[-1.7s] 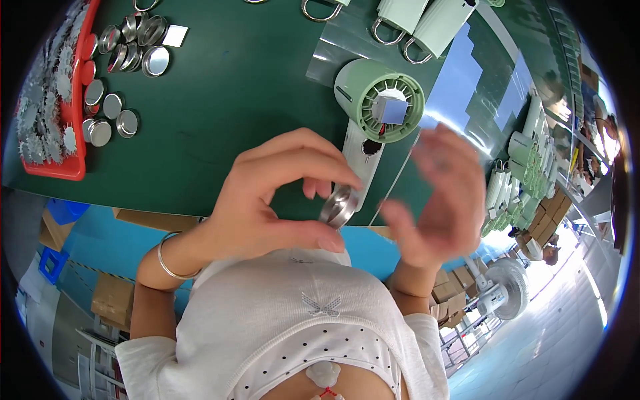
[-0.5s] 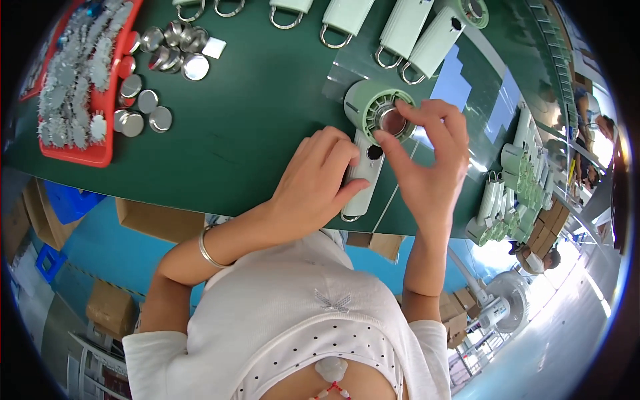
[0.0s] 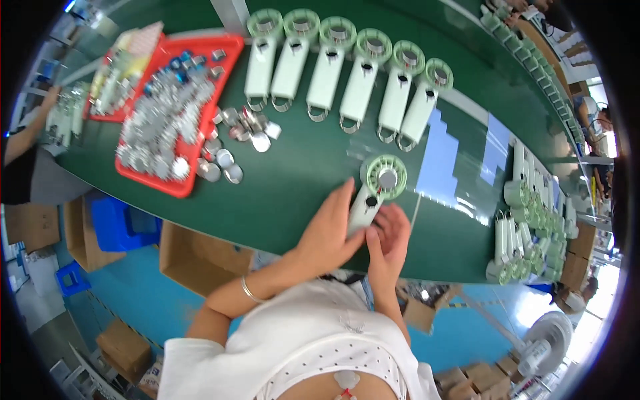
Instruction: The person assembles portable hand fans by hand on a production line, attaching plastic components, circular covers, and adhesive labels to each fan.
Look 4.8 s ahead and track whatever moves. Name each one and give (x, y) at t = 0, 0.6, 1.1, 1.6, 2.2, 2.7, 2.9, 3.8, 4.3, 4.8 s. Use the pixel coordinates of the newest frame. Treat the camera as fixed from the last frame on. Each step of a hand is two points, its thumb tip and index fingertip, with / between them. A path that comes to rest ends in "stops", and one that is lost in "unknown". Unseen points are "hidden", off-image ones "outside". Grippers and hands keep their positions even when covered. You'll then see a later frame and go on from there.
round silver metal cap: (387, 179) (360, 170) (403, 158) (101, 126) (96, 137) (90, 132) (83, 124) (77, 134) (77, 134) hidden
mint green hand fan: (374, 195) (341, 186) (384, 170) (123, 142) (111, 150) (100, 145) (96, 139) (87, 150) stops
pair of mint green hand fans: (279, 56) (279, 56) (279, 56) (279, 56) (279, 56) (279, 56) (279, 56) (283, 57) (164, 115) (104, 157)
left hand: (363, 229)/(350, 185) (346, 218)/(332, 180) (378, 206)/(363, 162) (132, 165)/(113, 143) (114, 164)/(104, 150) (97, 161)/(86, 152) (93, 141)/(81, 137) (303, 86)/(278, 64) (177, 162)/(156, 128) (117, 182)/(107, 168)
right hand: (369, 230)/(391, 203) (349, 232)/(350, 208) (379, 230)/(389, 205) (385, 226)/(388, 208) (387, 227)/(391, 215) (384, 236)/(384, 219) (380, 236)/(382, 221) (376, 236)/(375, 221) (382, 230)/(382, 218) (384, 227)/(386, 218)

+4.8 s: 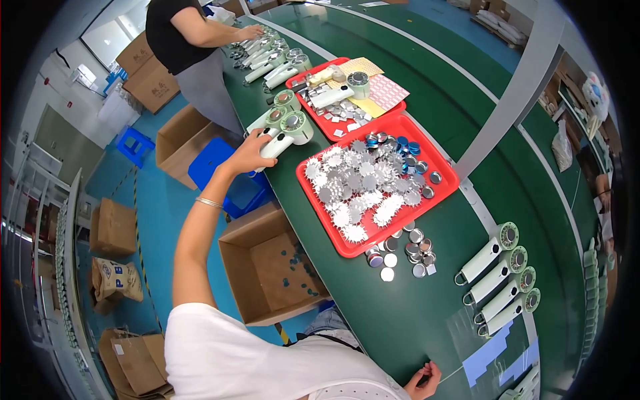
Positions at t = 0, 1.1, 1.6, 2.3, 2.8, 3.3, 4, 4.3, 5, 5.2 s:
pair of mint green hand fans: (280, 133) (290, 121) (272, 121) stops
pair of mint green hand fans: (496, 261) (496, 261) (496, 261) (498, 248) (309, 125) (286, 152) (284, 149) (286, 146) stops
left hand: (274, 163)/(273, 141) (278, 145)/(281, 124) (431, 240)/(439, 216) (486, 281)/(488, 249) (302, 168)/(302, 129) (278, 181)/(281, 158) (278, 178)/(280, 156) (280, 174)/(281, 152) (282, 167)/(283, 149) (282, 166)/(283, 148)

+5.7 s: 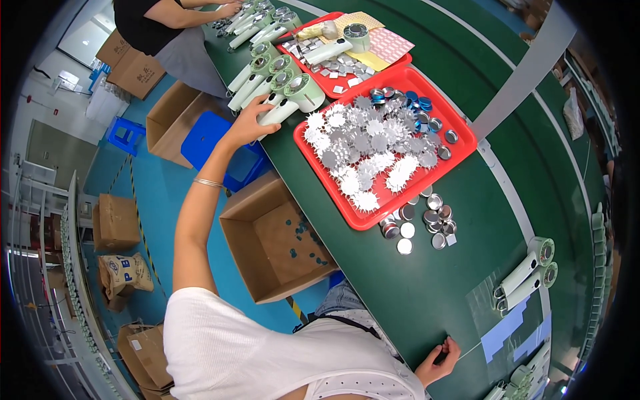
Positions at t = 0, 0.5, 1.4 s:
left hand: (279, 128)/(275, 110) (280, 126)/(277, 109) (269, 117)/(260, 90)
right hand: (441, 349)/(449, 340) (440, 350)/(448, 341) (458, 345)/(470, 340)

